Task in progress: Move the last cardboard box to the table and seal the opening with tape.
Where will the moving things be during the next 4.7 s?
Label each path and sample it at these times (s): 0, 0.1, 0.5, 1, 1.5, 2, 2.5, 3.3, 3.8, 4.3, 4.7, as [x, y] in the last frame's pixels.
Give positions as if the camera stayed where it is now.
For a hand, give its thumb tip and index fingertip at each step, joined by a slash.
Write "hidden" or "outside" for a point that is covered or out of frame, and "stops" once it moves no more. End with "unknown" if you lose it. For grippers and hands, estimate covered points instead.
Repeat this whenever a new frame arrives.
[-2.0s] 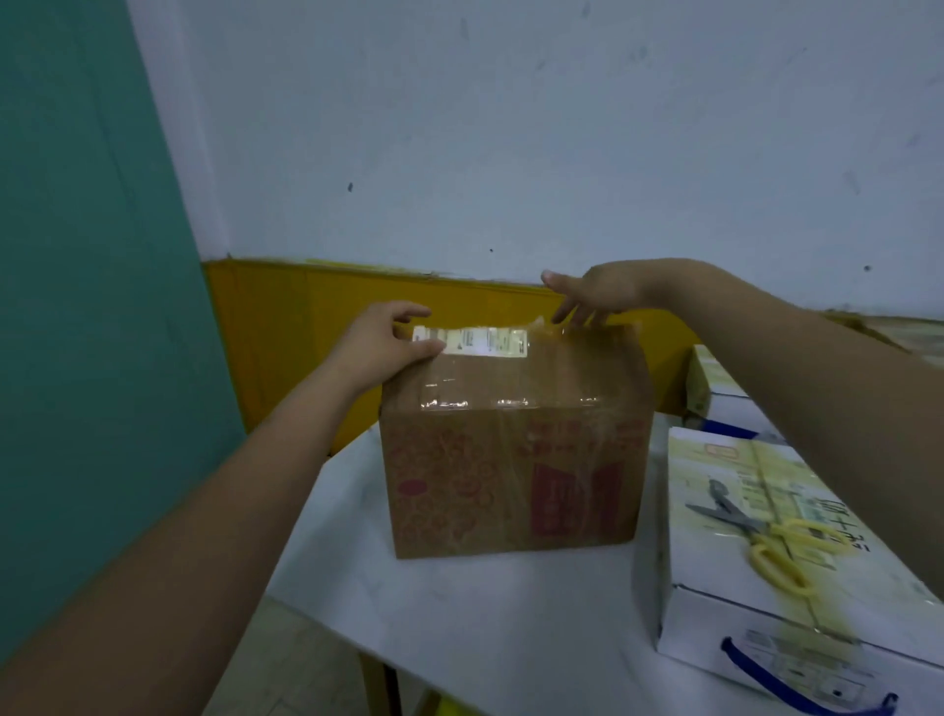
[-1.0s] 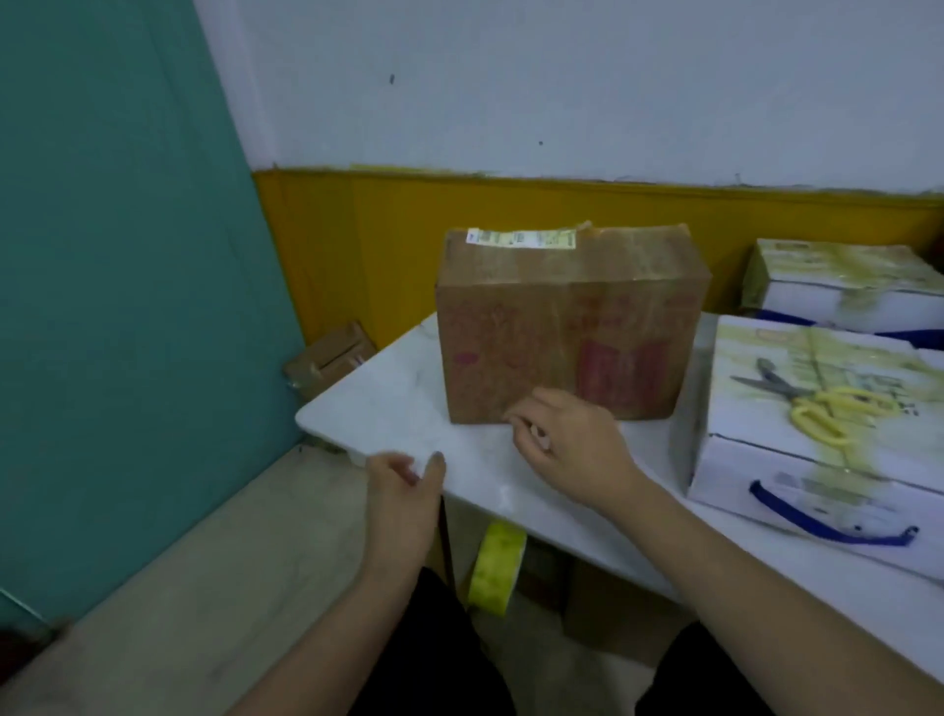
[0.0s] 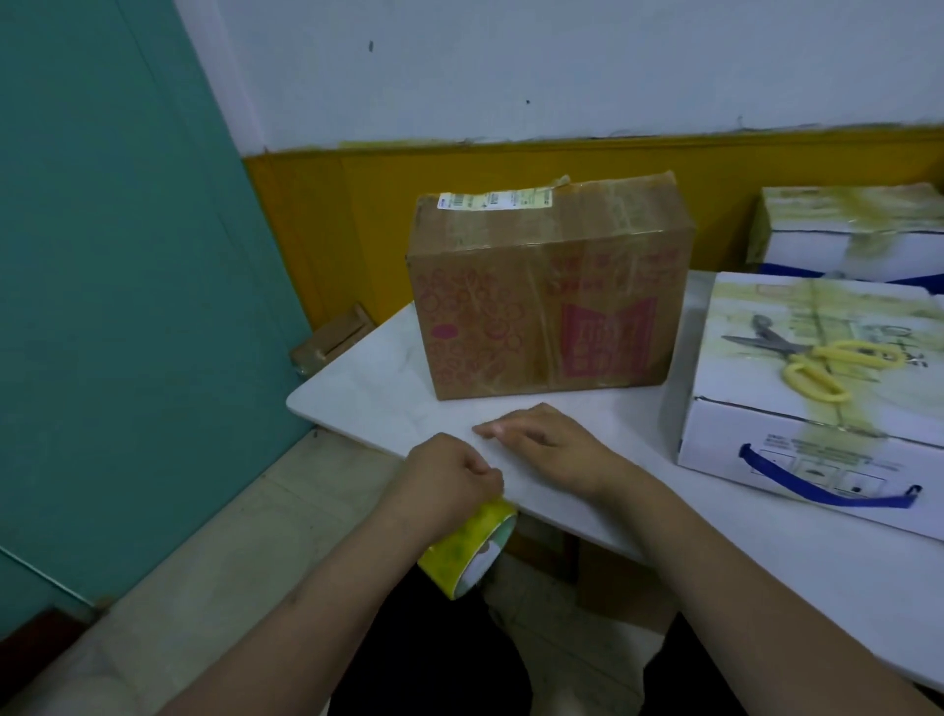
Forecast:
brown cardboard box with pink print: [549, 288] [549, 288] [549, 288] [549, 288] [549, 288] [549, 288] [549, 288] [539, 302] [559, 305] [545, 292] [513, 293]
yellow tape roll: [469, 548] [467, 527] [500, 349] [582, 174] [550, 177] [558, 191] [559, 191] [513, 179] [387, 267] [396, 270] [393, 288]
left hand: [496, 468]/[484, 493] [499, 452]/[493, 470] [569, 291]/[555, 272] [572, 150]/[601, 103] [555, 132]/[564, 112] [552, 152]/[572, 136] [548, 155]/[566, 144] [499, 134]/[558, 118] [365, 245]/[433, 202] [398, 262]/[395, 206] [411, 251]/[419, 266]
right hand: [495, 422]/[474, 430] [507, 400]/[470, 432] [570, 263]/[583, 279] [645, 128]/[659, 148] [697, 165]/[704, 185] [683, 240]/[694, 252] [677, 268]/[681, 267] [644, 211]/[640, 207] [651, 208]/[651, 213] [391, 235]/[439, 213] [420, 251]/[411, 219]

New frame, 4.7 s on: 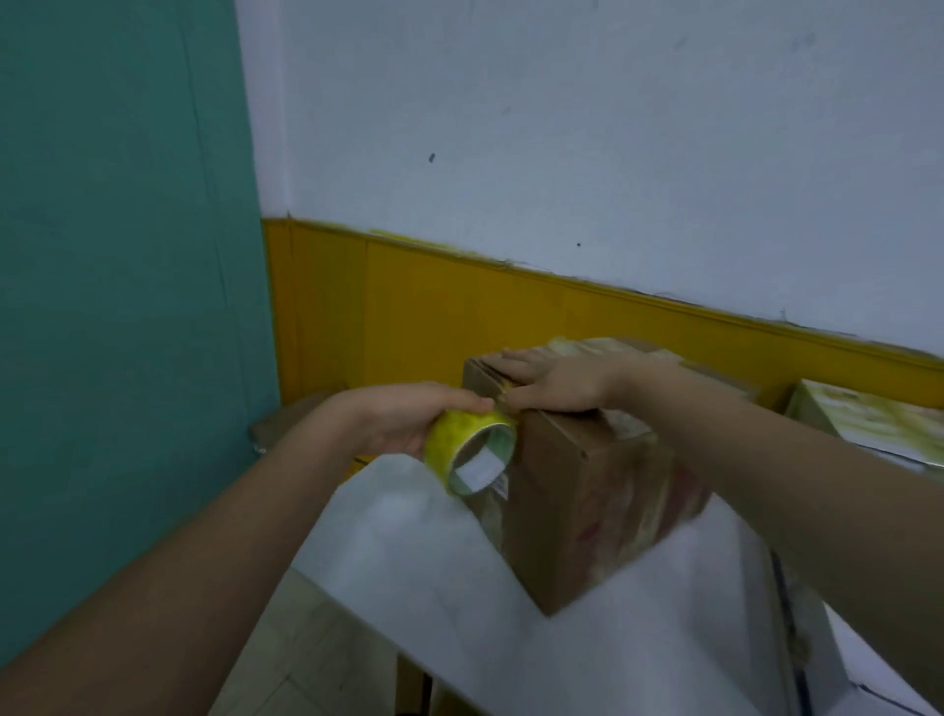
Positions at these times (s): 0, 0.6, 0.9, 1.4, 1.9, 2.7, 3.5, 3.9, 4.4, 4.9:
yellow tape roll: [472, 450] [478, 481] [490, 488] [490, 488] [490, 488] [480, 487] [454, 509] [454, 513] [416, 560] [370, 563]
yellow-handled scissors: outside outside outside outside outside [518, 336] [525, 499] [509, 494] [478, 568] [462, 550]
left hand: [493, 402]/[497, 420] [505, 430]/[509, 473] [510, 358]/[495, 368] [884, 676]/[913, 672] [869, 618]/[874, 584] [499, 431]/[506, 453] [484, 448]/[498, 472] [492, 455]/[494, 487] [453, 504]/[464, 518] [407, 504]/[412, 515]
right hand: [497, 400]/[482, 355] [497, 406]/[475, 354] [606, 387]/[597, 355] outside outside [494, 327]/[490, 379] [494, 484]/[555, 561] [492, 478]/[532, 545] [464, 566]/[487, 604] [453, 535]/[469, 555]

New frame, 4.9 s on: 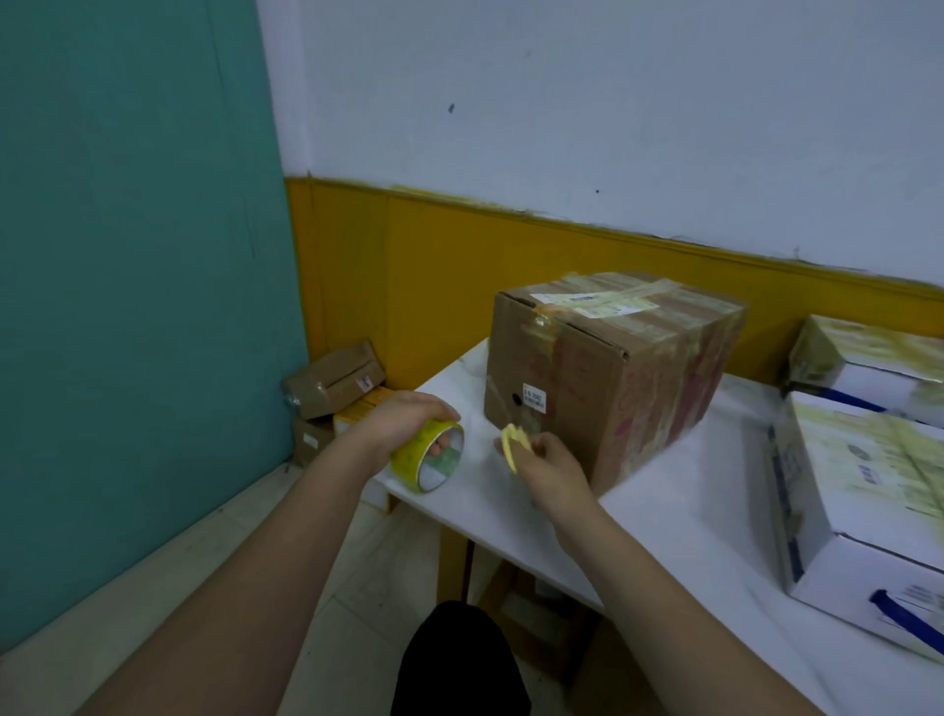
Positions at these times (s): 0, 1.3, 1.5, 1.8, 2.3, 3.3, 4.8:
brown cardboard box with pink print: [608, 372] [608, 372] [608, 372] [608, 372] [608, 372] [608, 372] [644, 394]
yellow tape roll: [429, 455] [463, 417] [473, 427] [429, 466] [406, 497] [408, 567] [444, 540]
yellow-handled scissors: [510, 434] [505, 465] stops
left hand: [455, 412]/[460, 421] [470, 367]/[481, 373] [479, 384]/[498, 384] [458, 425]/[470, 422] [427, 445]/[445, 436] [410, 492]/[353, 462] [612, 312]/[584, 296]
right hand: [497, 434]/[510, 453] [557, 335]/[576, 332] [546, 348]/[569, 299] [440, 397]/[453, 397] [424, 420]/[434, 425] [434, 471]/[448, 477] [640, 311]/[645, 340]

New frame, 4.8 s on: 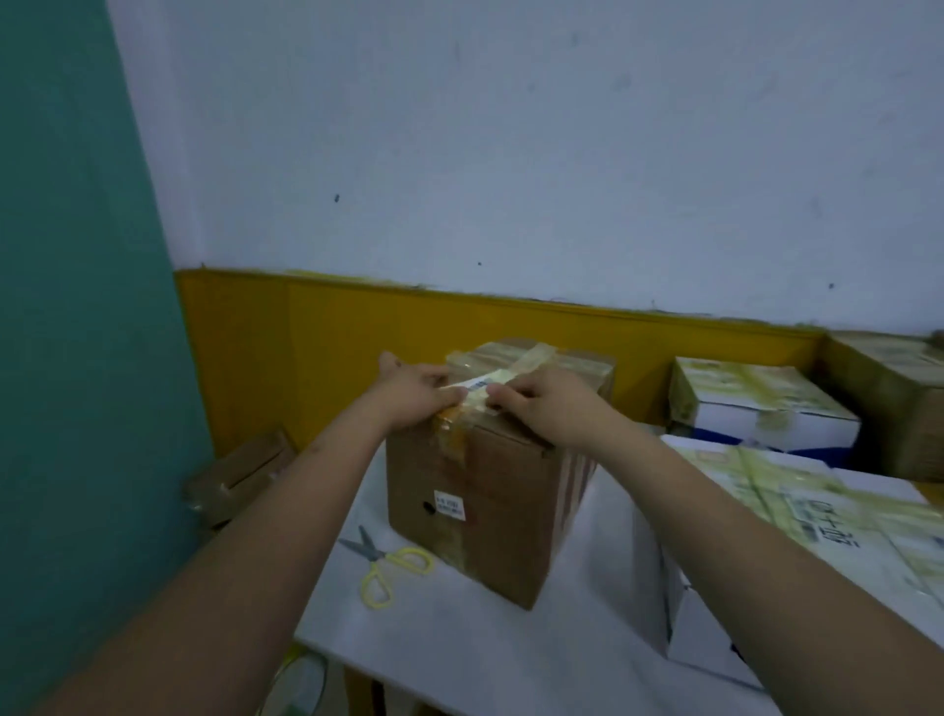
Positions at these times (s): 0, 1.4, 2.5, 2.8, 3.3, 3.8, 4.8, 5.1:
yellow tape roll: [295, 687] [295, 687] [249, 514] [349, 402] [466, 369] [496, 368] [416, 330] [395, 324]
left hand: [470, 387]/[450, 372] [238, 523]/[227, 531] [335, 488]/[334, 498] [429, 378]/[432, 386] [494, 340]/[500, 345] [505, 336]/[520, 341] [468, 313]/[417, 306] [457, 327]/[399, 301]
right hand: [484, 388]/[501, 412] [365, 413]/[347, 398] [303, 446]/[304, 478] [414, 354]/[419, 380] [522, 305]/[492, 336] [534, 295]/[518, 323] [554, 384]/[560, 394] [561, 407]/[574, 415]

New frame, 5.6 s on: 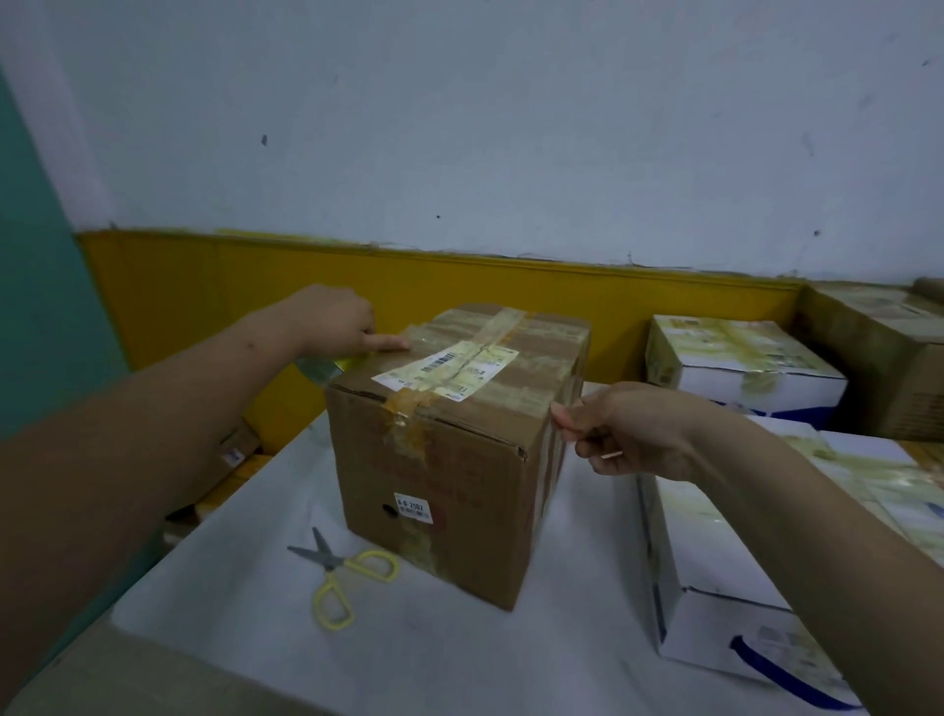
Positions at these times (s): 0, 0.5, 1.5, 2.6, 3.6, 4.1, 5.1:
brown cardboard box with pink print: [457, 443] [494, 447] [559, 441] [530, 450] [523, 445] [532, 445] [511, 453]
yellow tape roll: [327, 366] [355, 391] [407, 438] [537, 330] [372, 433] [382, 428] [404, 339]
left hand: [407, 335]/[343, 335] [390, 333]/[372, 372] [374, 380]/[381, 378] [505, 327]/[501, 330] [418, 435]/[459, 450] [420, 424]/[451, 448] [365, 310]/[382, 307]
right hand: [543, 413]/[557, 429] [526, 372]/[550, 371] [607, 362]/[607, 401] [577, 342]/[579, 376] [611, 446]/[609, 450] [559, 350]/[569, 401] [584, 354]/[582, 361]

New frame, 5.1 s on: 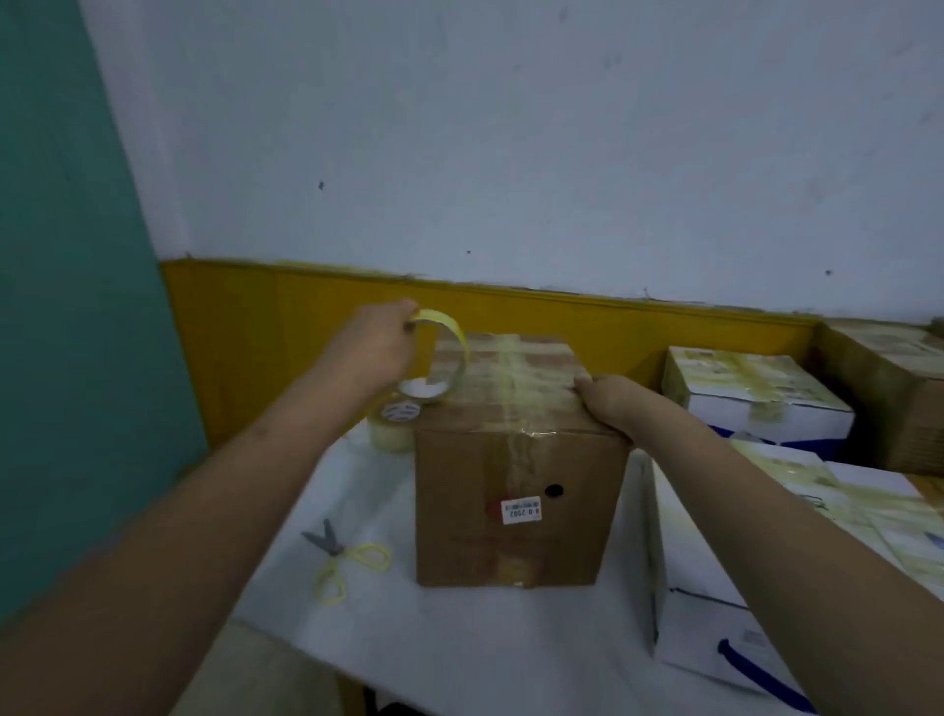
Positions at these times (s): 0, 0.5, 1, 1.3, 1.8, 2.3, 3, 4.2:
brown cardboard box with pink print: [516, 458] [530, 454] [530, 447] [538, 461] [539, 456] [561, 444] [552, 462] [557, 452]
yellow tape roll: [429, 356] [394, 438] [485, 326] [549, 358] [407, 437] [457, 368] [591, 357] [409, 443]
left hand: [398, 331]/[413, 328] [380, 430]/[368, 394] [466, 336]/[465, 352] [522, 358]/[506, 358] [378, 422]/[386, 395] [467, 384]/[477, 416] [562, 354]/[555, 358] [287, 517]/[297, 482]
right hand: [588, 375]/[589, 383] [582, 377]/[590, 415] [609, 368]/[599, 427] [622, 364]/[627, 364] [599, 368]/[605, 398] [631, 384]/[630, 427] [615, 390]/[608, 405] [341, 502]/[347, 498]

